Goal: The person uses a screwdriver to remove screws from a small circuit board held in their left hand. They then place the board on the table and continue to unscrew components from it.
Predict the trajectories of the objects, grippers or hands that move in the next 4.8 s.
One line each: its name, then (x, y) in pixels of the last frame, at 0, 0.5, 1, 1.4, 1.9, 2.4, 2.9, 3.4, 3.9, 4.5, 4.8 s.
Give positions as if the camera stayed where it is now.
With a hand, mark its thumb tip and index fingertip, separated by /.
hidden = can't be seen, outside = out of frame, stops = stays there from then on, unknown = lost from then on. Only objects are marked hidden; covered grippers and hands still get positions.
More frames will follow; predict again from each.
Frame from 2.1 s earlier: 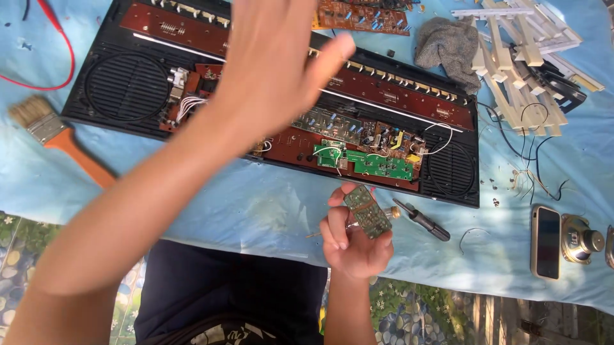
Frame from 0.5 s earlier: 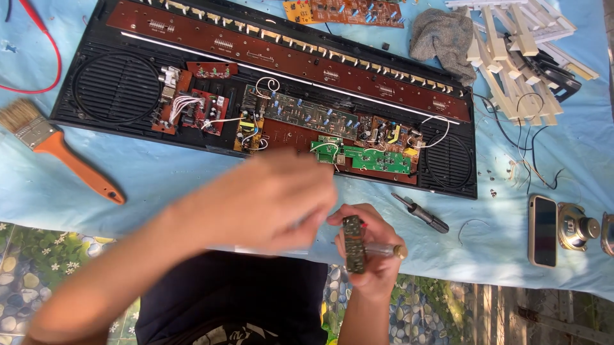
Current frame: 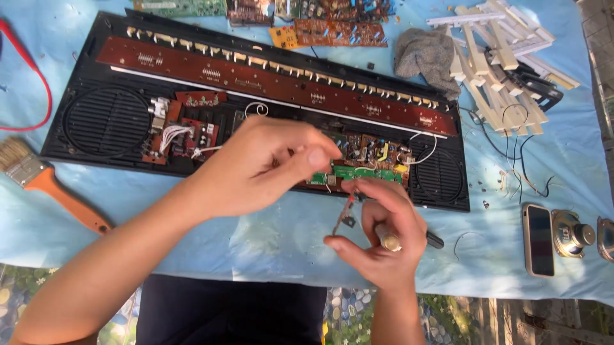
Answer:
small brown circuit board: (345, 213) (293, 130) (300, 146) (298, 145) (296, 143) (294, 135) (292, 133) (296, 136) (295, 137) (294, 137) (286, 129)
clear-handled tester screwdriver: (387, 237) (368, 166) (347, 178) (343, 175) (343, 169) (336, 166) (334, 164) (328, 172) (331, 169) (358, 164) (390, 165)
left hand: (330, 157)/(339, 160) (289, 148)/(309, 119) (298, 157)/(297, 121) (297, 155)/(294, 122) (294, 151)/(292, 122) (291, 146)/(290, 117) (289, 142)/(293, 119) (296, 136)/(299, 117) (294, 136)/(294, 119) (296, 156)/(286, 123) (291, 148)/(286, 112)
right hand: (329, 235)/(362, 183) (329, 171)/(353, 123) (311, 154)/(315, 153) (310, 150)/(312, 153) (308, 151)/(309, 148) (299, 149)/(304, 145) (303, 144)/(300, 147) (308, 140)/(306, 145) (306, 139)/(304, 145) (355, 169)/(348, 146) (394, 174)/(390, 150)

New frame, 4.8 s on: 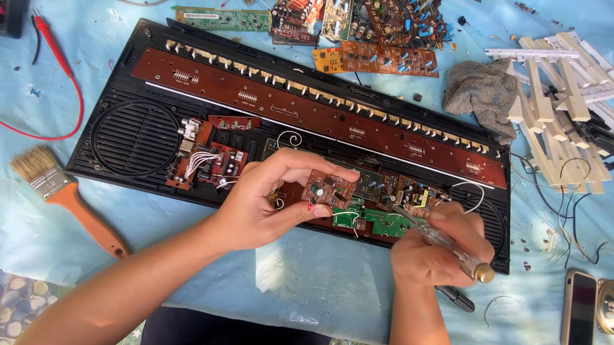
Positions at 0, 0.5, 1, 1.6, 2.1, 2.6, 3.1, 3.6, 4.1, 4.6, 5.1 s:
small brown circuit board: (329, 190) (317, 173) (298, 159) (299, 154) (296, 151) (301, 151) (302, 151) (305, 156) (323, 190) (327, 192) (330, 194)
clear-handled tester screwdriver: (441, 241) (396, 196) (366, 197) (354, 191) (347, 191) (347, 187) (348, 188) (351, 190) (380, 205) (361, 220) (353, 218)
left hand: (331, 211)/(331, 172) (319, 192)/(318, 152) (302, 176)/(311, 122) (301, 172)/(313, 128) (303, 171)/(305, 130) (308, 173)/(308, 138) (308, 174)/(310, 135) (301, 171)/(319, 143) (318, 192)/(334, 165) (323, 199)/(335, 172) (325, 201)/(338, 173)
right hand: (447, 258)/(441, 219) (395, 218)/(425, 201) (374, 210)/(382, 200) (365, 201)/(372, 196) (360, 201)/(364, 197) (357, 200)/(359, 193) (353, 202)/(362, 196) (352, 198)/(359, 189) (345, 201)/(349, 196) (338, 201)/(346, 194) (343, 196)/(345, 195)

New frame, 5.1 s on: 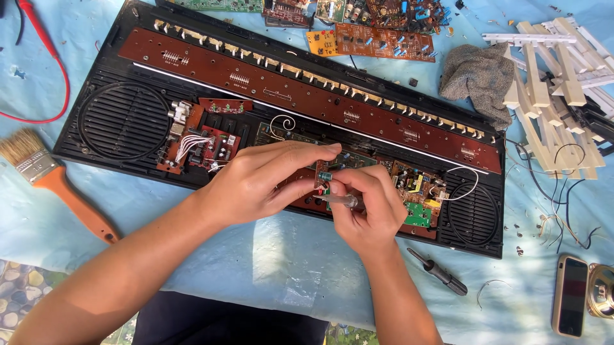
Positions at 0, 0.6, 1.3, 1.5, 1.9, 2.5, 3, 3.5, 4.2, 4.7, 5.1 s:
small brown circuit board: (322, 175) (323, 175) (323, 171) (324, 171) (329, 172) (332, 170) (332, 170) (333, 171) (322, 159) (319, 167) (320, 169)
clear-handled tester screwdriver: (345, 200) (360, 180) (338, 179) (333, 174) (341, 162) (349, 164) (354, 165) (361, 162) (401, 183) (462, 130) (382, 187)
left hand: (317, 182)/(330, 153) (319, 179)/(330, 152) (320, 171)/(330, 149) (322, 171)/(330, 153) (327, 173)/(336, 153) (327, 165)/(332, 151) (327, 168)/(333, 152) (327, 173)/(333, 155) (320, 172)/(327, 139) (321, 188)/(321, 149) (323, 190)/(317, 152)
right hand: (336, 178)/(338, 177) (339, 171)/(338, 173) (335, 169)/(333, 166) (337, 172)/(335, 169) (336, 170)/(337, 170) (339, 164)/(339, 169) (340, 164)/(341, 170) (342, 166)/(343, 172) (378, 177)/(369, 183) (435, 133)/(456, 110) (350, 184)/(353, 170)

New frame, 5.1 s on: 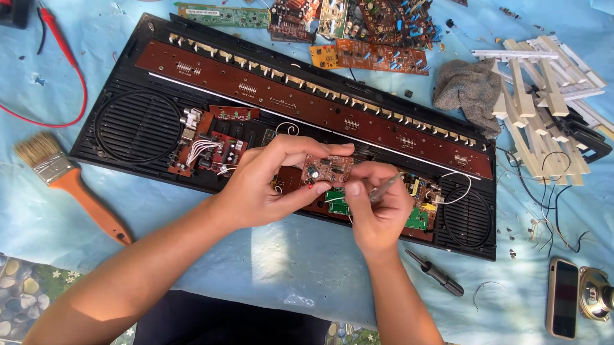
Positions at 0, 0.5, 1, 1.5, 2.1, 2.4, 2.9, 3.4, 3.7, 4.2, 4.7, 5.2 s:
small brown circuit board: (327, 170) (317, 166) (311, 140) (308, 138) (307, 138) (306, 139) (308, 138) (311, 138) (307, 143) (315, 154) stops
clear-handled tester screwdriver: (383, 189) (357, 171) (349, 170) (347, 179) (343, 180) (344, 179) (344, 179) (361, 177) (350, 179) (344, 185) stops
left hand: (329, 190)/(325, 154) (323, 184)/(312, 154) (310, 156)/(319, 113) (311, 156)/(318, 125) (311, 159)/(314, 127) (310, 159)/(314, 127) (311, 158)/(316, 132) (312, 158)/(321, 123) (305, 157)/(325, 122) (308, 169)/(334, 139) (311, 169)/(333, 139) (308, 162)/(328, 131)
right hand: (353, 185)/(355, 173) (370, 182)/(364, 169) (351, 174)/(355, 168) (343, 179)/(348, 171) (342, 180)/(346, 173) (341, 181)/(346, 173) (340, 182)/(345, 173) (352, 178)/(355, 170) (350, 183)/(353, 169) (346, 183)/(346, 177) (350, 183)/(349, 180) (345, 188)/(342, 184)

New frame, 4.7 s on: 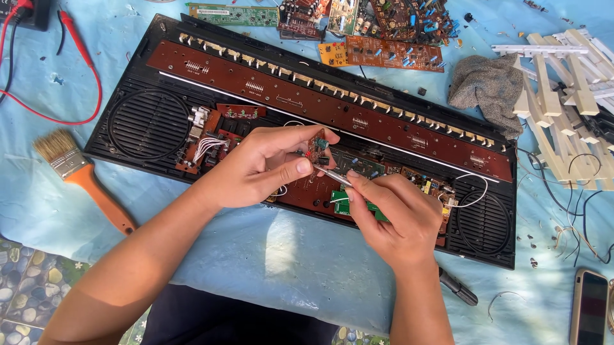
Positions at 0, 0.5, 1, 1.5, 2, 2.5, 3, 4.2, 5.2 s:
small brown circuit board: (319, 151) (320, 152) (283, 124) (306, 142) (311, 138) (310, 137) (308, 138) (312, 151) (313, 160)
clear-handled tester screwdriver: (350, 184) (350, 186) (351, 178) (345, 180) (347, 178) (344, 176) (345, 187) (365, 169) (351, 187)
left hand: (310, 167)/(335, 137) (307, 159)/(330, 128) (278, 140)/(290, 84) (300, 149)/(309, 112) (305, 146)/(314, 111) (304, 146)/(313, 110) (304, 149)/(314, 110) (304, 159)/(314, 128) (299, 158)/(314, 146)
right hand: (353, 183)/(352, 179) (348, 187)/(345, 183) (357, 185)/(358, 174) (351, 181)/(349, 172) (354, 178)/(351, 170) (348, 178)/(347, 169) (340, 185)/(343, 171) (364, 182)/(372, 173) (346, 186)/(349, 179)

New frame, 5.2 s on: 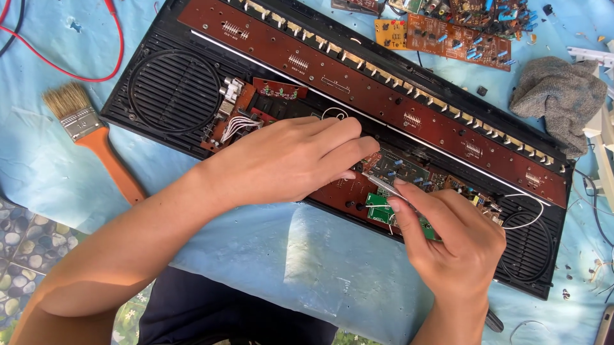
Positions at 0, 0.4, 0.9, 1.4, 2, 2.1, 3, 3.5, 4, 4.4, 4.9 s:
small brown circuit board: (365, 161) (367, 153) (363, 155) (362, 159) (355, 160) (356, 160) (360, 172) (355, 172) (364, 161) (367, 162) (365, 143)
left hand: (347, 156)/(369, 146) (356, 160)/(370, 138) (348, 158)/(364, 144) (348, 163)/(363, 147) (338, 161)/(361, 149) (343, 164)/(361, 149) (352, 183)/(358, 163) (355, 191)/(353, 160) (360, 172)/(362, 146) (360, 157)/(364, 145) (359, 155)/(360, 135)
right hand: (394, 194)/(400, 188) (394, 188)/(397, 185) (389, 187)/(393, 184) (385, 193)/(386, 187) (382, 193)/(386, 186) (382, 194)/(384, 186) (393, 202)/(401, 198) (394, 204)/(399, 198) (390, 201)/(399, 198) (389, 205)/(392, 202) (389, 193)/(397, 184)

